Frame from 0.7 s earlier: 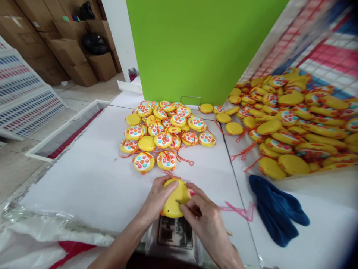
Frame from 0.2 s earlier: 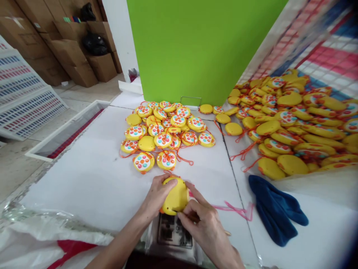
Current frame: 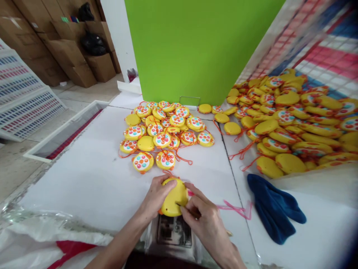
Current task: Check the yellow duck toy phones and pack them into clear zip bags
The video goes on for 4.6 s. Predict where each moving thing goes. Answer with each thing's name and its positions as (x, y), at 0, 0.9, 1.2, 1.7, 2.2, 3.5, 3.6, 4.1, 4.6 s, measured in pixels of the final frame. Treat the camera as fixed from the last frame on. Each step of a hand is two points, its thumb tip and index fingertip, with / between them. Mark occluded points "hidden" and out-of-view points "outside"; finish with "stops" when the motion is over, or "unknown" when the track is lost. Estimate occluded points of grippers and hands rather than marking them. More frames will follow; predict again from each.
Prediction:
yellow duck toy phone: (174, 197) (175, 198) (174, 198) (173, 198) (174, 199) (186, 192) (187, 192) (177, 191) (171, 192)
small wooden-handled knife: (202, 218) (202, 224) (202, 224) (201, 225) (202, 227) (336, 247) stops
left hand: (179, 180)/(180, 181) (178, 181)/(180, 182) (177, 181)/(179, 181) (178, 182)/(180, 183) (178, 183)/(180, 184) (183, 177)/(182, 174) (184, 178)/(182, 173) (171, 178)/(172, 173) (163, 179)/(165, 175)
right hand: (187, 207)/(190, 219) (184, 209)/(188, 223) (182, 211)/(188, 225) (185, 212)/(187, 222) (185, 215)/(186, 224) (238, 212)/(236, 199) (211, 211)/(214, 189) (210, 192)/(206, 191) (201, 190)/(199, 191)

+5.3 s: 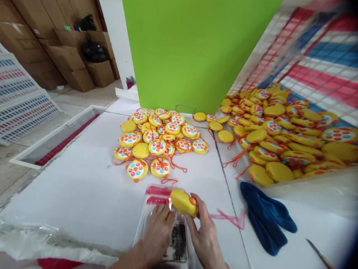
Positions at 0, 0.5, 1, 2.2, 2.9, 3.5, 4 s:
yellow duck toy phone: (183, 203) (189, 228) (187, 209) (169, 241) (169, 245) (172, 235) (172, 235)
clear bag with pink seal: (167, 232) (164, 233) (166, 233) (164, 239) (163, 242) (164, 237) (166, 237)
pink peel-off seal strip: hidden hidden hidden (168, 204) (164, 206) (204, 203) (210, 215)
left hand: (171, 220)/(176, 217) (170, 228)/(174, 209) (180, 227)/(182, 224) (164, 206)/(164, 213) (163, 209)/(166, 217) (161, 204)/(163, 211) (161, 204)/(161, 207)
right hand: (189, 213)/(191, 196) (200, 232)/(202, 214) (196, 218)/(196, 199) (173, 215)/(167, 217) (168, 210)/(163, 211) (217, 203)/(215, 203) (210, 217)/(208, 215)

